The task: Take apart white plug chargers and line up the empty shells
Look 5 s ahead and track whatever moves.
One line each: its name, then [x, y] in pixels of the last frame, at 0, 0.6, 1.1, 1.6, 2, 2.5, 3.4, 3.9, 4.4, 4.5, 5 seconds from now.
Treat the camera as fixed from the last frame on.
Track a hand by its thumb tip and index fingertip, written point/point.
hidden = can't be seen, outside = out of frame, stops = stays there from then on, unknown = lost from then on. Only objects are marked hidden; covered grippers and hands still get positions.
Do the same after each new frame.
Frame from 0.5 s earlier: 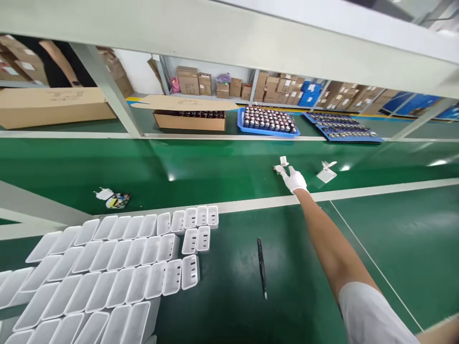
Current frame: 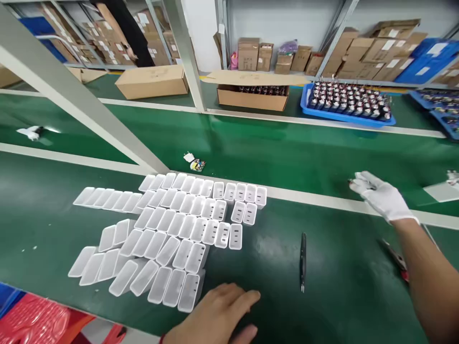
circuit board with white plug cap: [359, 184] [359, 259] [371, 272] [263, 276] [258, 273] stops
white charger shell: [236, 236] [246, 246] [256, 267] [258, 270] [258, 274] stops
left hand: [251, 331]/[261, 298] [244, 268]/[247, 270] [260, 284]/[248, 241] [260, 287]/[250, 240] stops
right hand: [352, 184]/[360, 179] [373, 267]/[369, 252] [368, 287]/[368, 256] [275, 291]/[264, 260] [270, 281]/[260, 256] [269, 280]/[259, 262] [268, 282]/[259, 267] [269, 282]/[262, 271] [269, 282]/[262, 272] [270, 283]/[262, 276] [268, 281]/[260, 266]

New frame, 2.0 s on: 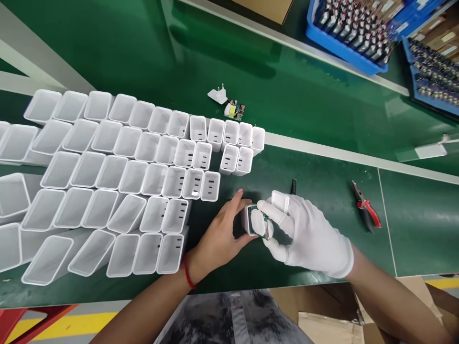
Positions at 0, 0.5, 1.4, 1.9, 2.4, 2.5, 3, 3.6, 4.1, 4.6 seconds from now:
circuit board with white plug cap: [259, 222] [256, 220] [258, 222] [258, 222] [256, 221] [258, 222] [256, 222] [258, 217] [262, 221] [265, 234]
white charger shell: [250, 221] [250, 221] [252, 221] [251, 222] [251, 221] [251, 221] [251, 221] [253, 221] [258, 225] [260, 234]
circuit board with white plug cap: [233, 109] [233, 109] [233, 109] [233, 109] [233, 109] [233, 109] [233, 109] [338, 133] [334, 175] [327, 192]
left hand: [254, 233]/[244, 188] [253, 233]/[244, 189] [252, 234]/[244, 188] [254, 234]/[245, 187] [252, 235]/[244, 188] [252, 235]/[244, 188] [254, 234]/[245, 188] [248, 220]/[245, 191] [258, 222]/[257, 199] [263, 242]/[262, 233]
right hand: [272, 227]/[262, 205] [270, 226]/[259, 211] [269, 228]/[259, 215] [269, 228]/[263, 219] [270, 228]/[262, 219] [271, 229]/[262, 224] [266, 227]/[256, 214] [328, 136]/[347, 131] [331, 171]/[348, 158] [263, 249]/[269, 220]

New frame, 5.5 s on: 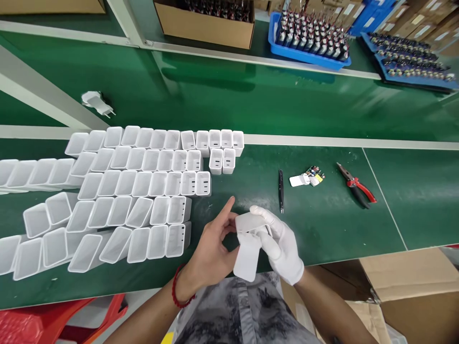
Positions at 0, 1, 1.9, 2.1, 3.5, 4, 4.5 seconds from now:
circuit board with white plug cap: [250, 227] [264, 220] [285, 116] [287, 106] [320, 108] stops
white charger shell: [248, 227] [263, 226] [279, 122] [281, 112] [315, 113] stops
white charger shell: [203, 183] [203, 183] [204, 182] [209, 185] [238, 214] [245, 211] [245, 210]
circuit board with white plug cap: [94, 100] [94, 100] [94, 100] [94, 100] [269, 148] [268, 208] [245, 206]
left hand: [251, 242]/[236, 195] [258, 224]/[242, 187] [198, 210]/[208, 193] [197, 211]/[210, 195] [240, 220]/[228, 193] [246, 219]/[241, 197] [246, 222]/[237, 189]
right hand: [256, 232]/[249, 211] [266, 223]/[260, 236] unknown

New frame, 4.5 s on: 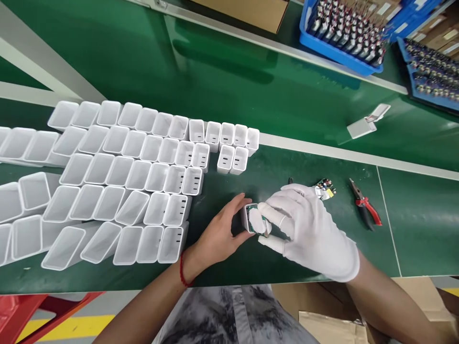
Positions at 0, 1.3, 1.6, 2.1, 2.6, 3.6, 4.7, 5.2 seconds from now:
white charger shell: [250, 219] [248, 217] [248, 216] [247, 217] [256, 221] [257, 233] [263, 232] [262, 228]
circuit board with white plug cap: [257, 221] [252, 215] [252, 214] [252, 211] [262, 221] [257, 232] [265, 234] [264, 225]
left hand: [250, 231]/[245, 194] [247, 230]/[245, 190] [247, 231]/[244, 190] [249, 231]/[244, 190] [256, 233]/[250, 197] [253, 237]/[255, 216] [253, 228]/[258, 211] [257, 223]/[256, 209]
right hand: [262, 227]/[263, 217] [259, 223]/[262, 216] [261, 220]/[260, 213] [249, 231]/[246, 205] [255, 236]/[253, 207] [265, 248]/[249, 215] [267, 228]/[248, 219] [273, 226]/[251, 227]

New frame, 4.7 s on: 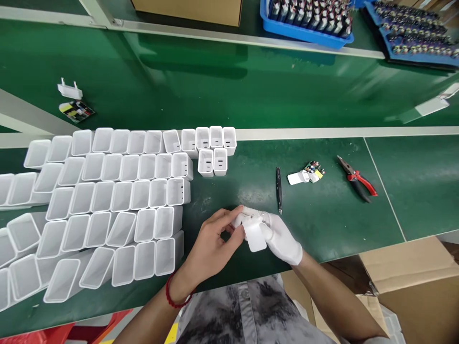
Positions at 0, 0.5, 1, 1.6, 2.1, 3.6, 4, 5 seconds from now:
white charger shell: [251, 227] [249, 223] [252, 225] [277, 220] [261, 213] [236, 223] [240, 229] [244, 232]
circuit board with white plug cap: [253, 229] [251, 220] [261, 220] [278, 213] [265, 206] [237, 217] [240, 223] [245, 227]
black tweezers: [278, 190] [278, 190] [278, 190] [278, 190] [278, 190] [276, 183] [305, 212] [350, 255]
left hand: [243, 225]/[247, 207] [244, 220]/[245, 206] [246, 215]/[245, 208] [251, 226]/[254, 222] [248, 221]/[254, 218] [251, 230]/[232, 201] [251, 239]/[243, 208] [251, 240]/[250, 211]
right hand: [253, 223]/[238, 218] [257, 220]/[240, 225] [254, 234]/[248, 211] [280, 195]/[260, 194] [272, 190]/[256, 187] [270, 195]/[282, 182] [292, 217]/[288, 209] [320, 242]/[316, 238]

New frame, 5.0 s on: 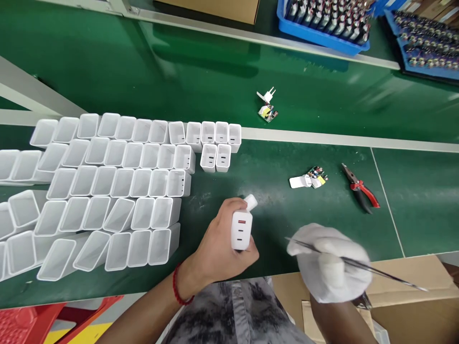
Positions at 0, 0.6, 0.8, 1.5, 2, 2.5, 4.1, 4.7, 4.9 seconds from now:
white charger shell: [241, 230] [240, 226] [247, 224] [240, 212] [240, 203] [253, 211] [367, 104] stops
circuit board with white plug cap: [242, 225] [244, 220] [252, 219] [245, 210] [243, 198] [248, 205] [380, 91] stops
black tweezers: [351, 262] [287, 197] stops
circuit board with white plug cap: [268, 112] [268, 112] [268, 112] [268, 112] [268, 112] [268, 112] [374, 119] [410, 100] [384, 126]
left hand: [248, 239]/[249, 209] [257, 235]/[250, 206] [256, 240]/[254, 207] [225, 217]/[232, 208] [233, 219]/[233, 199] [261, 223]/[248, 190] [243, 217]/[252, 205] [227, 176]/[228, 161] [229, 176]/[228, 173]
right hand: [318, 247]/[315, 242] [263, 236]/[256, 216] [256, 230]/[257, 208] [254, 224]/[244, 216] [254, 211]/[249, 201] [265, 198]/[256, 188] [364, 125]/[370, 120] [436, 94]/[379, 104] [418, 117]/[370, 102]

